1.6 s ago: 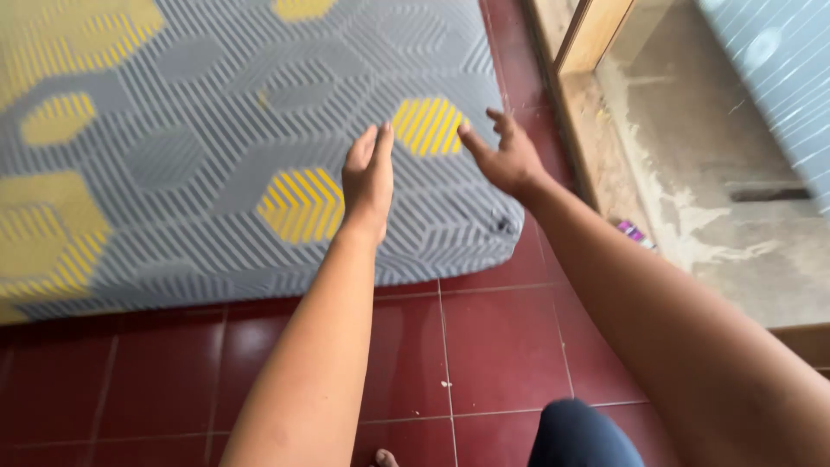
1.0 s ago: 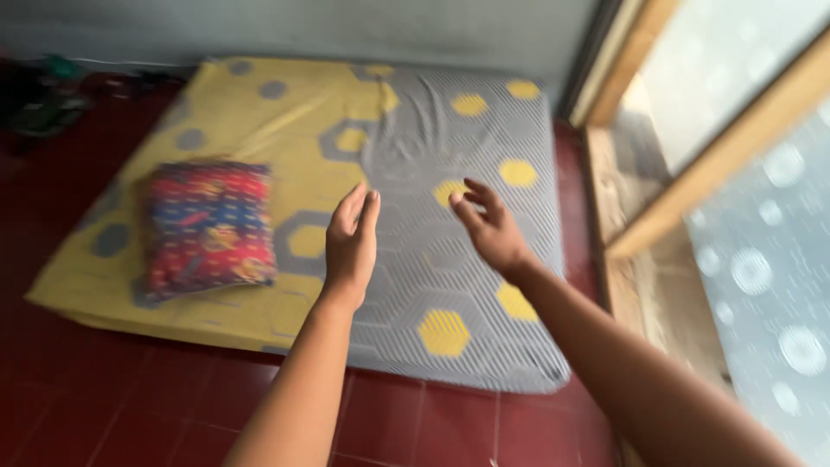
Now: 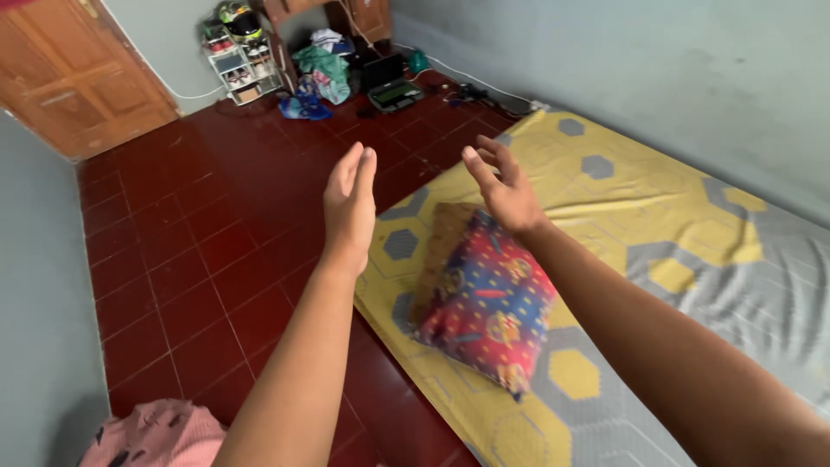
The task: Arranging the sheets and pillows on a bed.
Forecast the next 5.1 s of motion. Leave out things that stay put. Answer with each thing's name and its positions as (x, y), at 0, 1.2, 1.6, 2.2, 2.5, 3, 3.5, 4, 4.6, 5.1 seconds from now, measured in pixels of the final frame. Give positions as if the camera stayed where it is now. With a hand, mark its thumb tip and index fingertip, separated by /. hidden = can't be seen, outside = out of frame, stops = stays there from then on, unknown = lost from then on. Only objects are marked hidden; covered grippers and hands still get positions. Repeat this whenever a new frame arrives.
left hand: (368, 154)/(358, 144) outside outside outside outside outside outside outside/(596, 5) (535, 80)/(542, 90) (513, 127)/(520, 129)
right hand: (469, 155)/(481, 138) outside outside outside outside outside outside/(592, 7) outside/(567, 25) (522, 68)/(528, 90) (512, 104)/(523, 117)

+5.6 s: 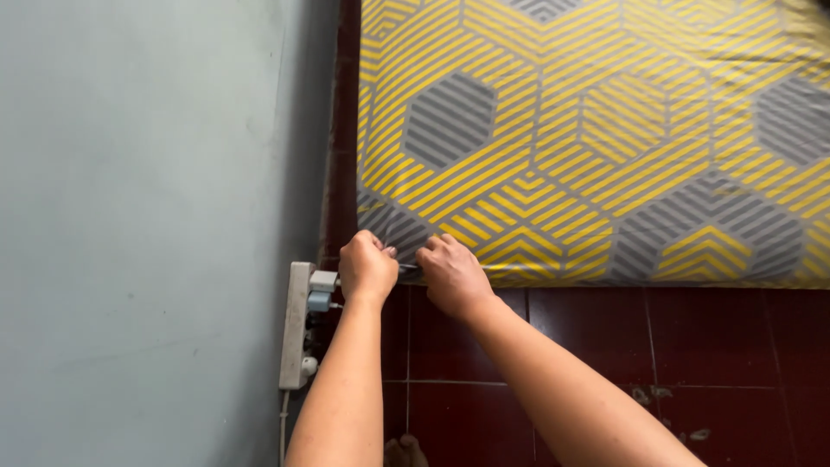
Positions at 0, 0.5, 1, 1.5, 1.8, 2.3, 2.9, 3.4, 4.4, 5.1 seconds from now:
mattress with yellow and gray hexagon sheet: (584, 110) (653, 59) outside stops
left hand: (393, 249)/(378, 251) (365, 247)/(352, 243) unknown

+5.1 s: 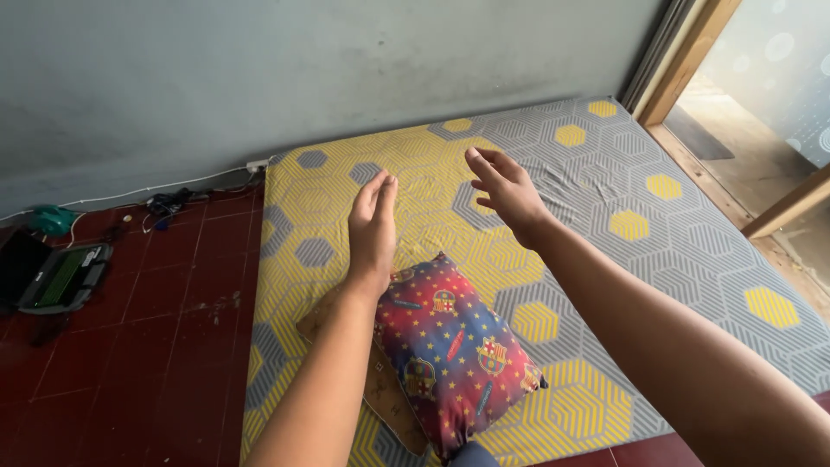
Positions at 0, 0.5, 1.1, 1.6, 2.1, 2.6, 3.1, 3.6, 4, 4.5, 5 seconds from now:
mattress with yellow and gray hexagon sheet: (486, 253) (486, 253) (486, 253) (486, 253) (486, 253) (502, 303) (516, 242) stops
left hand: (390, 181)/(387, 172) (430, 158)/(423, 149) (457, 250)/(451, 242) (475, 340)/(466, 337) (498, 403)/(459, 402) (501, 405)/(464, 390) (500, 332)/(466, 318) (449, 332)/(390, 294) (238, 340)/(213, 296) (147, 154)/(158, 147) (163, 29)/(205, 44)
right hand: (474, 153)/(472, 153) (490, 159)/(488, 156) (549, 262)/(553, 256) (562, 330)/(561, 331) (558, 399)/(585, 390) (543, 406)/(584, 378) (557, 336)/(566, 324) (573, 291)/(560, 266) (429, 246)/(435, 217) (298, 126)/(327, 113) (285, 64)/(332, 67)

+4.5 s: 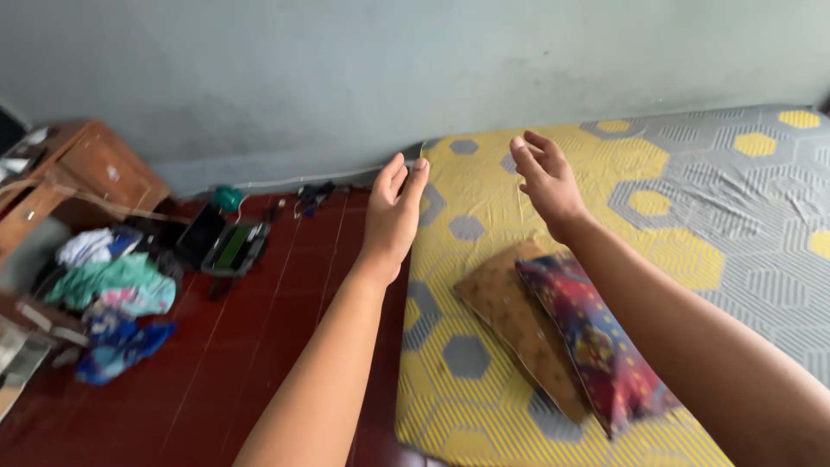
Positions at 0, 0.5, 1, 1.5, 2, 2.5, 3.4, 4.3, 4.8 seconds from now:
mattress with yellow and gray hexagon sheet: (661, 253) (661, 253) (661, 253) (661, 253) (661, 253) (661, 253) (518, 296) (517, 288) (514, 279)
left hand: (422, 164)/(400, 157) (407, 62)/(417, 72) (447, 74)/(473, 85) (402, 74)/(430, 86) (407, 167)/(430, 171) (405, 262)/(424, 245) (436, 294)/(448, 286) (441, 287)/(452, 279) (421, 278)/(435, 272)
right hand: (515, 146)/(525, 135) (490, 91)/(521, 93) (497, 118)/(543, 135) (420, 112)/(459, 138) (409, 199)/(437, 226) (403, 275)/(428, 289) (439, 323)/(448, 309) (441, 312)/(451, 301) (438, 325)/(449, 309)

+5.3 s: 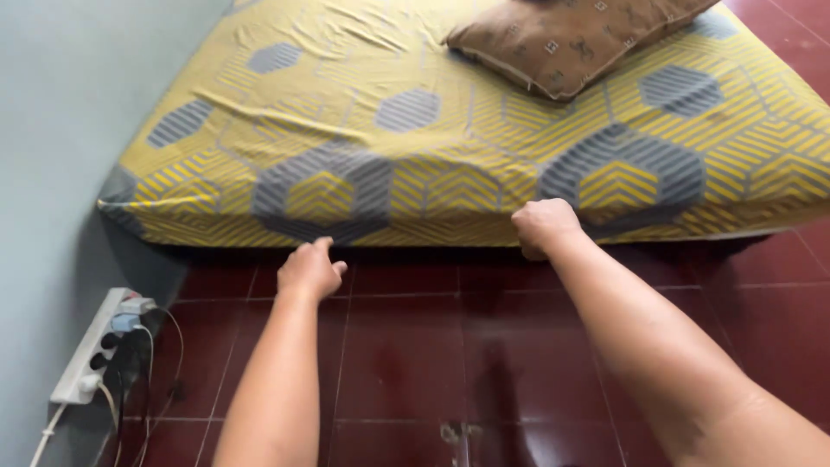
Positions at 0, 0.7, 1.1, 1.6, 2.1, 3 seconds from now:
left hand: (346, 269)/(329, 240) outside unknown
right hand: (538, 246)/(535, 245) outside unknown

